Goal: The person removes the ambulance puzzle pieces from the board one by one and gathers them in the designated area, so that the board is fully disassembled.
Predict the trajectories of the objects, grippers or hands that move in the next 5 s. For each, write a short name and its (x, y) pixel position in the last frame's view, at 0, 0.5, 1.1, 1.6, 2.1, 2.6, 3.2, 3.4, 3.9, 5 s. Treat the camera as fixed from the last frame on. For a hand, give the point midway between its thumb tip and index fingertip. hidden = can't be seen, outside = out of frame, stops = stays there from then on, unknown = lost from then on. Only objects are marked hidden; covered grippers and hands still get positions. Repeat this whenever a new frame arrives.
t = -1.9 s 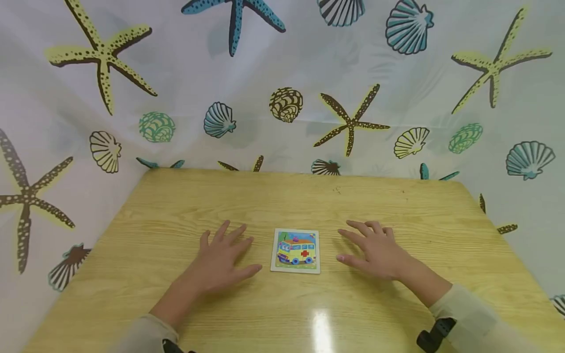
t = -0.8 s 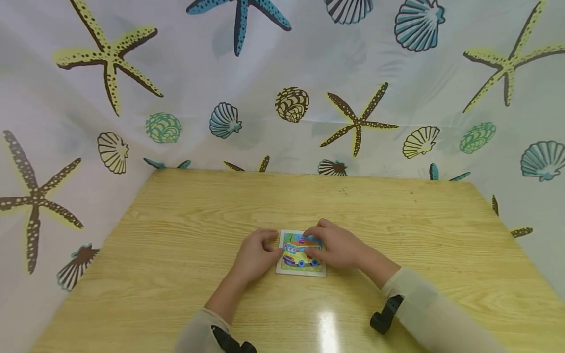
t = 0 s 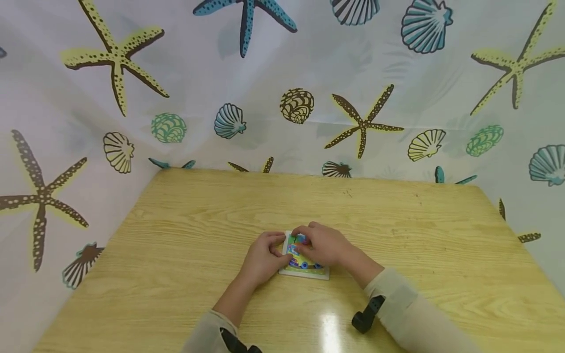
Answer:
green and blue corner puzzle piece: (294, 240) (294, 240) (295, 238) (297, 236) (320, 239) (334, 241) (342, 243) (342, 243) hidden (345, 241)
right hand: (278, 236) (277, 235) (278, 232) (282, 228) (300, 227) (313, 226) (322, 231) (323, 231) (308, 229) (284, 235)

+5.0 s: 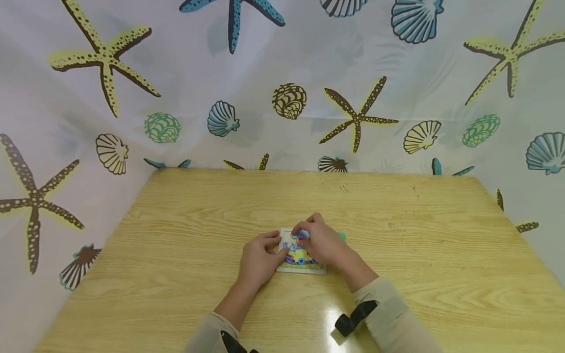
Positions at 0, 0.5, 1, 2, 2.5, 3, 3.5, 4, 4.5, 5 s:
blue puzzle piece with pink and orange stripe: (303, 235) (300, 235) (307, 233) (330, 229) (350, 232) (359, 234) stops
right hand: (280, 232) (283, 227) (291, 224) (312, 220) (326, 222) (335, 224) (335, 224) (322, 220) (305, 231) (296, 238)

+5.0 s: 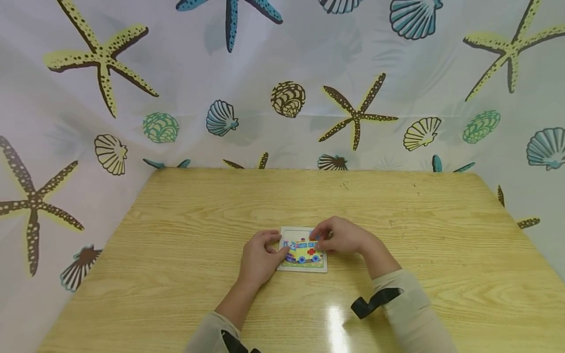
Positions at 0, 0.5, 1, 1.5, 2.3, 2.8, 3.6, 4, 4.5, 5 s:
blue corner puzzle piece with orange patch: (317, 236) (318, 237) (319, 236) (323, 233) (346, 231) (357, 232) (373, 230) (382, 232) (385, 233) (386, 234)
right hand: (296, 237) (295, 238) (296, 235) (304, 221) (325, 224) (334, 226) (347, 224) (355, 226) (362, 226) (364, 227)

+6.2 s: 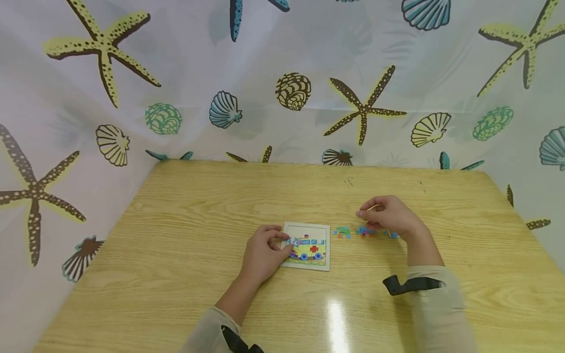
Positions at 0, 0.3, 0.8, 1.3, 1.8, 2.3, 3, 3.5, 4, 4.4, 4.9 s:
puzzle piece with ambulance windshield: (294, 241) (294, 241) (294, 241) (294, 241) (294, 241) (292, 243) (293, 243) (294, 241) (296, 239) (304, 242) (322, 239)
right hand: (337, 210) (333, 211) (320, 216) (305, 224) (286, 232) (280, 234) (281, 235) (283, 234) (285, 229) (290, 231) (306, 230)

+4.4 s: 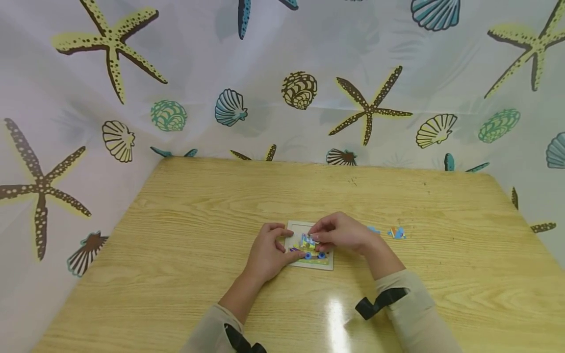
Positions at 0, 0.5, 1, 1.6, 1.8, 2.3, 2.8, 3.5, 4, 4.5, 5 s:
puzzle piece with ambulance windshield: (308, 241) (326, 239) (345, 237) (347, 244) stops
yellow puzzle piece with window and red siren: (309, 242) (309, 242) (309, 242) (309, 242) (309, 242) (309, 242) (309, 242) (309, 241) (310, 241) (315, 239) (333, 235)
right hand: (294, 230) (310, 230) (328, 228) (328, 235) (329, 235) (325, 230) (314, 226) (293, 236) (295, 230) (298, 228) (315, 226)

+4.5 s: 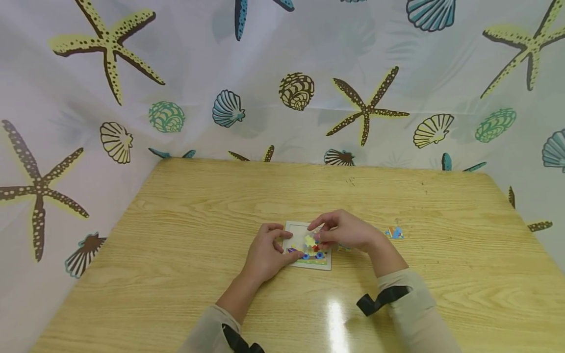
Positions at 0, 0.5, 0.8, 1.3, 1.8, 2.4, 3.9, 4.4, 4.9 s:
yellow puzzle piece with window and red siren: (313, 239) (331, 235) (341, 232) (355, 235) (367, 240) (370, 245) (372, 248) (372, 248) hidden
right hand: (295, 228) (313, 226) (322, 225) (335, 228) (346, 232) (351, 236) (336, 230) (316, 232) (305, 240)

